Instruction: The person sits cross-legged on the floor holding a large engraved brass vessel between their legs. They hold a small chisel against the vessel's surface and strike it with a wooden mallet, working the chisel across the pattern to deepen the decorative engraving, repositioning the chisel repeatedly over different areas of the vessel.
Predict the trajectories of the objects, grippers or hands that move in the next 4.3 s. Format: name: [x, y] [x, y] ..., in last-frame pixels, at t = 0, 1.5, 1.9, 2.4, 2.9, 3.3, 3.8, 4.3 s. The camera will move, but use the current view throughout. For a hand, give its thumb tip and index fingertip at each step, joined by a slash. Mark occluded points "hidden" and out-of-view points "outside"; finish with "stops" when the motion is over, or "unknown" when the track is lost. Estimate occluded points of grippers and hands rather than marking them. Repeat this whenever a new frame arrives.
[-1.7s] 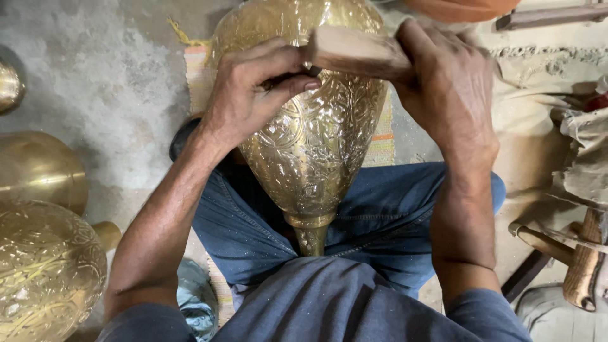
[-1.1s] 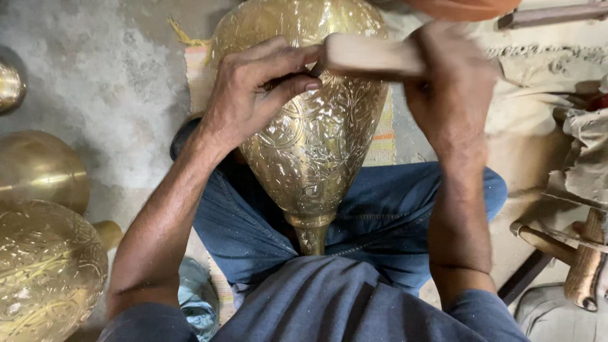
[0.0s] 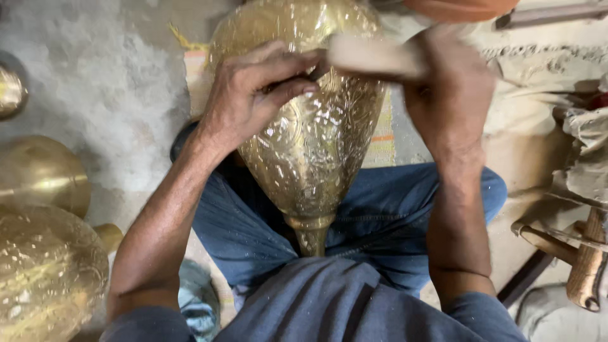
small metal chisel: [318, 70] [311, 61] stops
wooden mallet: [388, 59] [509, 36] [425, 33] [437, 35] [454, 31] [376, 44] [374, 45] [369, 43]
left hand: [310, 91]/[317, 56] [309, 82]/[314, 47] [309, 82]/[312, 48] [309, 83]/[312, 50] [308, 82]/[314, 50] stops
right hand: [411, 66]/[414, 65] [432, 37]/[447, 34] [411, 64]/[420, 48] [399, 58]/[419, 48] [412, 51]/[435, 41] [405, 64]/[415, 49] [401, 59]/[415, 50] [393, 56]/[419, 36]

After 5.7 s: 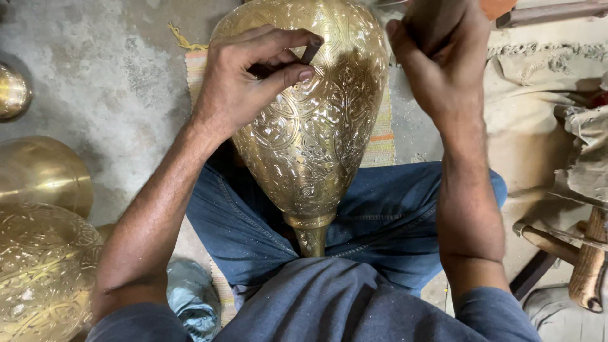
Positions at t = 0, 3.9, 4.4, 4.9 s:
small metal chisel: [309, 54] [282, 51] [284, 53] [284, 56]
wooden mallet: [437, 19] hidden hidden outside
left hand: [308, 76]/[309, 42] [291, 69]/[276, 41] [291, 71]/[280, 47] [290, 72]/[281, 49]

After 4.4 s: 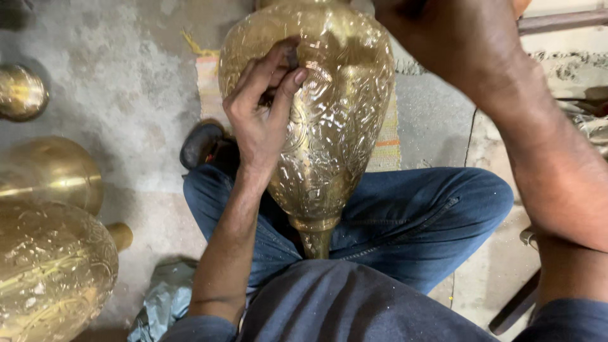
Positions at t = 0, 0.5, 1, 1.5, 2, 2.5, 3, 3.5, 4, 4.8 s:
small metal chisel: [293, 60] [293, 63] [310, 47] [312, 42] [311, 43] [314, 42] [310, 43] [311, 42] [310, 47] [311, 49]
wooden mallet: hidden [406, 9] [376, 40] [443, 14] [443, 9] [393, 4] [396, 9] [376, 5] [364, 25] [408, 15]
left hand: [299, 77]/[288, 53] [298, 78]/[289, 55] [311, 66]/[306, 32] [312, 63]/[309, 31] [310, 64]/[306, 30] [313, 65]/[309, 31] [310, 64]/[305, 38] [311, 66]/[305, 33] [311, 67]/[310, 34] [309, 71]/[308, 48]

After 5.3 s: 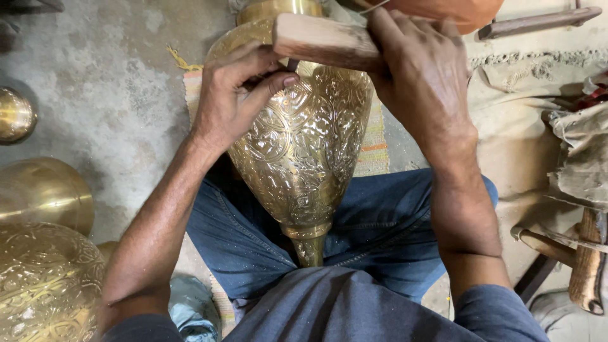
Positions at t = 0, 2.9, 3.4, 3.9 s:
small metal chisel: [293, 65] [274, 39] stops
left hand: [294, 82]/[293, 60] [285, 52]/[271, 29] [284, 53]/[270, 31] [283, 52]/[266, 25]

